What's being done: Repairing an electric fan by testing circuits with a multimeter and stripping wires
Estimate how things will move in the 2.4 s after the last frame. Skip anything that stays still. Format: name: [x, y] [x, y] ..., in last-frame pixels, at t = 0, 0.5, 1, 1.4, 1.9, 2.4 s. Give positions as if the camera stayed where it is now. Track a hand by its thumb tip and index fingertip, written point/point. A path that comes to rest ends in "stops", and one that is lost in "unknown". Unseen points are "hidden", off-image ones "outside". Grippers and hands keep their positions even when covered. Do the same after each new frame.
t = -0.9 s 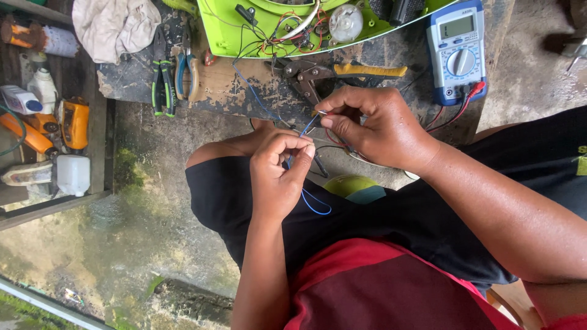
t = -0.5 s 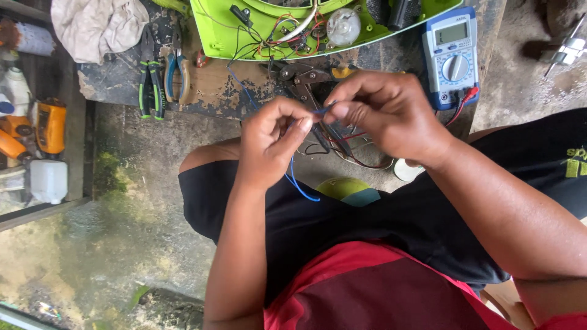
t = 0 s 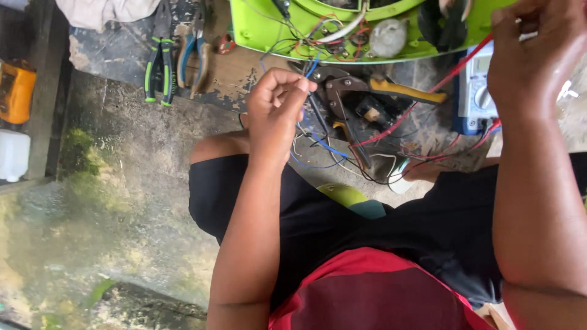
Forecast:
blue wire: [311, 71] [301, 70] [277, 74] [262, 72] [306, 86] [320, 97]
yellow-handled wire stripper: [349, 87] [338, 98] [325, 111] [351, 128] [416, 82] [518, 112]
red multimeter probe: [468, 58] [415, 96] stops
left hand: [305, 86]/[303, 86] [301, 87]/[298, 84] [278, 87]/[277, 85] [265, 88]/[259, 71] [304, 101]/[310, 87] [315, 110]/[319, 105]
right hand: [501, 17]/[510, 11] [381, 99]/[384, 80] [386, 108]/[381, 91] [418, 121]/[412, 103] [472, 108]/[496, 80] [477, 120]/[524, 92]

